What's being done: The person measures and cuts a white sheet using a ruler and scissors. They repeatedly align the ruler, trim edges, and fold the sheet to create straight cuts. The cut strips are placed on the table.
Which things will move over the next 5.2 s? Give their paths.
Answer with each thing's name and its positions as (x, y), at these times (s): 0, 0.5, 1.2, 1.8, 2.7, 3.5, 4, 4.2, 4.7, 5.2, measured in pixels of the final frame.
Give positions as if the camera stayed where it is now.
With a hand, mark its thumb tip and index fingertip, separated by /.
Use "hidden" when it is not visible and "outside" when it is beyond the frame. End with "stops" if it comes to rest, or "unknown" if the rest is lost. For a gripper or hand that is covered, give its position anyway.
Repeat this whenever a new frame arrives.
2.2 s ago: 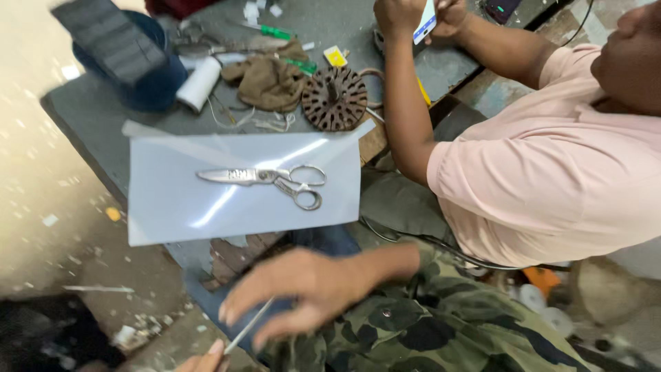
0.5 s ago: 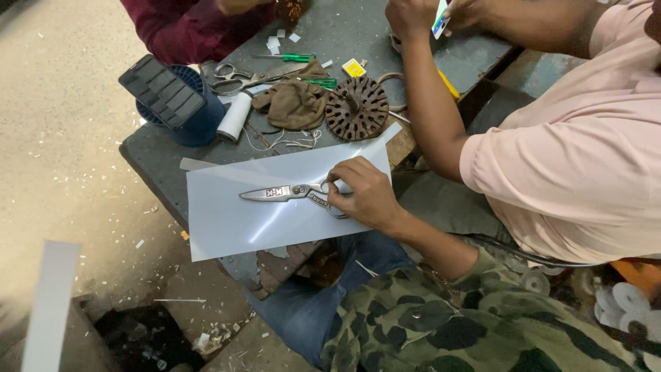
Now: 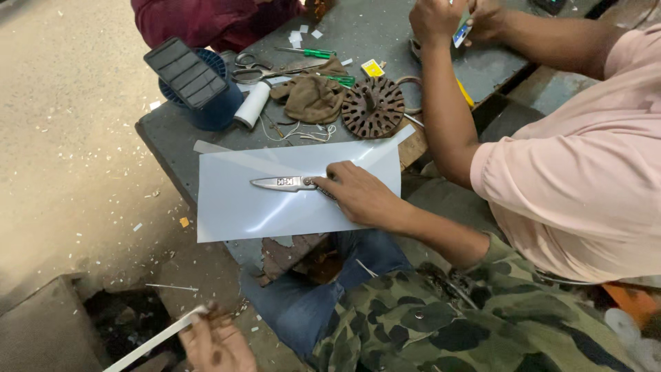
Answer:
large silver scissors: (308, 183) (323, 172) (341, 259) (350, 266) (351, 263) (357, 263) (360, 262) (359, 261) (356, 257) (358, 253)
long white strip: (150, 344) (161, 258) (175, 250) (195, 236) (197, 242) (214, 248) (216, 247) stops
left hand: (195, 316)/(192, 309) (256, 272)/(249, 265) (264, 262)/(252, 250) (260, 261)/(249, 243) (260, 266)/(244, 242) (260, 265)/(245, 243) (260, 266)/(244, 242) (254, 262)/(242, 240) stops
right hand: (339, 196)/(315, 178) (331, 200)/(313, 175) (345, 302)/(308, 250) (351, 303)/(318, 265) (355, 297)/(320, 261) (355, 296)/(317, 262) (354, 296)/(322, 259) (354, 296)/(322, 259) (354, 292)/(319, 256) (355, 289)/(320, 253)

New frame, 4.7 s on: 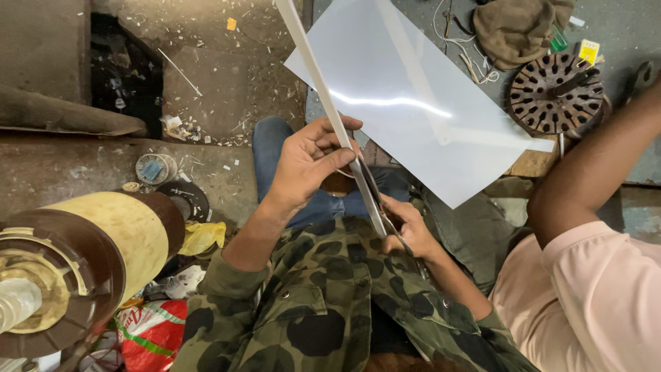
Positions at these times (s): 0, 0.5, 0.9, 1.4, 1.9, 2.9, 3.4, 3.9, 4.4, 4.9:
large silver scissors: (381, 213) (384, 211) (387, 208) (389, 207) (395, 207) (408, 204) stops
long white strip: (332, 114) (335, 113) (338, 115) (342, 122) (349, 140) (368, 187) (368, 198) (365, 207) (365, 215) (361, 224)
left hand: (354, 159)/(357, 124) (356, 161)/(358, 122) (359, 167)/(360, 124) (357, 160)/(360, 126) (360, 163)/(363, 126) (365, 174)/(368, 133) (366, 177)/(370, 134) (361, 177)/(369, 133) (365, 182)/(372, 139) (364, 186)/(371, 142)
right hand: (385, 251)/(374, 192) (386, 249)/(375, 190) (381, 245)/(377, 189) (385, 245)/(381, 188) (388, 247)/(382, 188) (392, 246)/(387, 200) (389, 240)/(388, 193) (389, 241)/(388, 197) (386, 242)/(387, 205) (389, 245)/(391, 200)

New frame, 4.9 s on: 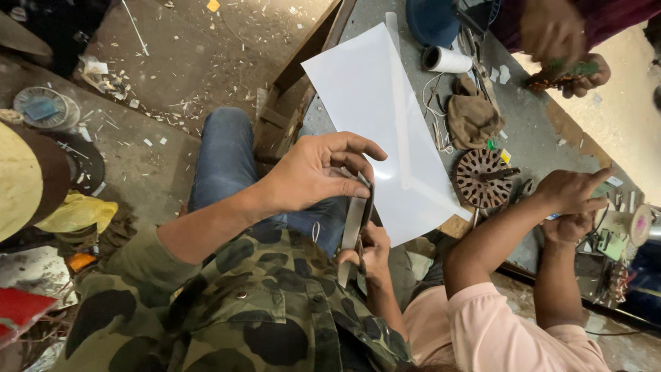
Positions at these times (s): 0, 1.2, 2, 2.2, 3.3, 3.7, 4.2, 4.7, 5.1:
large silver scissors: (362, 229) (405, 127) (384, 136) (384, 136) (384, 136) (384, 136) (384, 136) (387, 135) (441, 148)
glossy white sheet: (379, 128) (379, 128) (379, 128) (379, 128) (379, 128) (379, 128) (379, 128) (372, 142) (304, 138)
long white strip: (351, 229) (305, 191) (360, 222) (357, 220) (390, 133) (409, 122) (430, 83) stops
left hand: (365, 194)/(382, 157) (301, 164)/(303, 158) (332, 200)/(336, 195) (342, 199)/(346, 195) (309, 140)/(315, 130) (353, 235)/(361, 223) (337, 194)/(341, 183) (331, 66)/(323, 34) (267, 43)/(261, 15)
right hand: (340, 263)/(350, 220) (420, 180)/(436, 156) (372, 227)/(391, 221) (382, 221)/(401, 215) (447, 232)/(449, 228) (454, 222)/(470, 215) (406, 195)/(421, 186) (398, 188)/(420, 157) (442, 185)/(464, 169)

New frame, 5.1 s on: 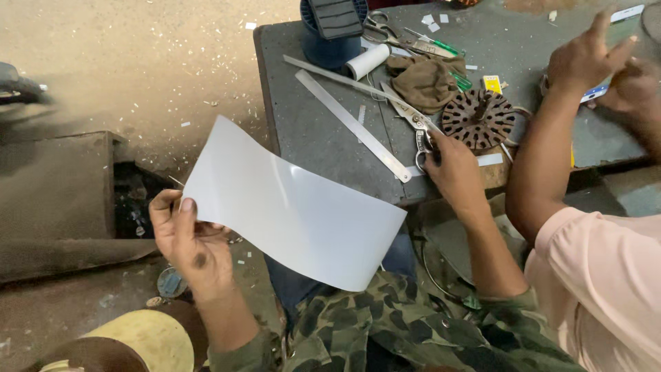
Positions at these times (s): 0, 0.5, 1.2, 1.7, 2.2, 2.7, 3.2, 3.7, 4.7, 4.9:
glossy white sheet: (289, 212) (271, 200) (309, 225) (285, 173) (287, 172) (292, 169) (296, 168) (299, 161) (284, 163) (280, 169)
long white strip: (362, 87) (362, 87) (362, 87) (362, 87) (362, 87) (362, 87) (367, 81) (392, 73) (383, 112) (383, 112)
steel ruler: (353, 125) (353, 125) (346, 101) (342, 111) (314, 146) (312, 162) (312, 162) (312, 162) (309, 157) (308, 151)
left hand: (190, 201)/(177, 192) (228, 242)/(220, 228) (251, 209)/(252, 194) (260, 203)/(250, 189) (258, 194)/(249, 176) (266, 195)/(250, 176) (269, 201)/(261, 186) (254, 202)/(245, 188) (325, 192)/(293, 133) (321, 193)/(295, 126)
right hand: (426, 154)/(431, 128) (320, 304)/(342, 222) (375, 156)/(372, 132) (386, 145)/(385, 133) (350, 190)/(343, 167) (353, 116)/(358, 99) (362, 106)/(363, 97) (401, 85)/(394, 75) (364, 151)/(358, 139) (338, 194)/(335, 185)

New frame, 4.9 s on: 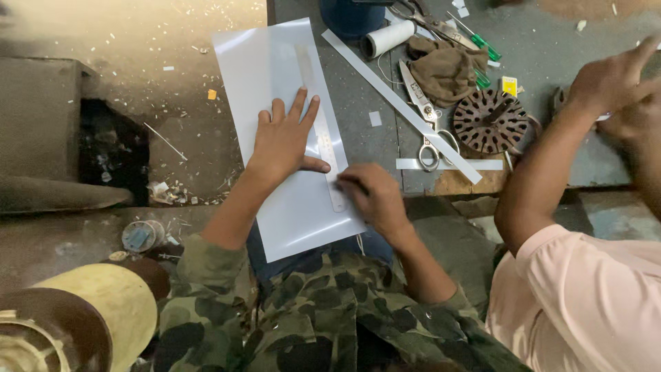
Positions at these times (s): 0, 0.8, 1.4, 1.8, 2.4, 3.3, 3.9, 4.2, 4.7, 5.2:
glossy white sheet: (289, 142) (284, 127) stops
steel ruler: (321, 128) (316, 97) (312, 95) (312, 94) (311, 92) (316, 92) (318, 94) (322, 86) (322, 75) (330, 87)
left hand: (326, 176)/(314, 98) (311, 127)/(297, 38) (313, 124)/(294, 36) (313, 125)/(293, 36) (313, 126)/(294, 39) (315, 126)/(295, 36) (318, 119)/(301, 37) (321, 116)/(309, 26) (325, 109)/(317, 16) (322, 111)/(310, 20)
right hand: (347, 182)/(347, 172) (331, 176)/(334, 168) (328, 176)/(329, 156) (324, 174)/(326, 157) (326, 171)/(331, 165) (334, 182)/(337, 175) (335, 185)/(339, 177) (343, 180)/(348, 172) (353, 176)/(357, 170) (361, 155)/(360, 148)

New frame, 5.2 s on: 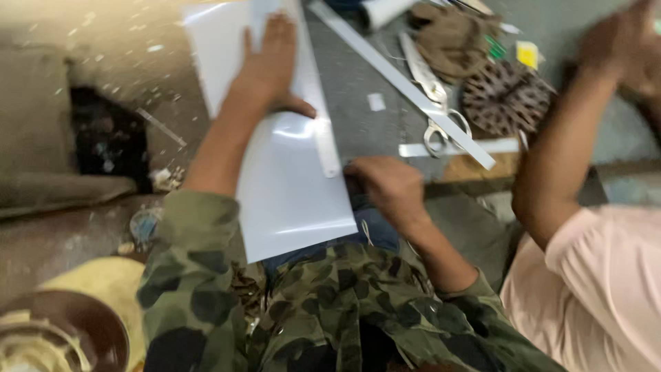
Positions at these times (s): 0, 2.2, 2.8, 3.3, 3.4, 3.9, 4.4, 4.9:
glossy white sheet: (277, 128) (277, 128) (277, 128) (277, 128) (277, 128) (268, 107) (251, 99) (241, 72)
steel ruler: (315, 91) (302, 92) (305, 95) (309, 96) (310, 96) (299, 62) (303, 144) (302, 127)
right hand: (355, 170)/(353, 163) (299, 30)/(289, 13) (287, 8)/(282, 2) (334, 144)/(326, 129) (340, 141)/(332, 122) (344, 189)/(337, 177) (327, 169)/(324, 159) (296, 92)/(292, 60)

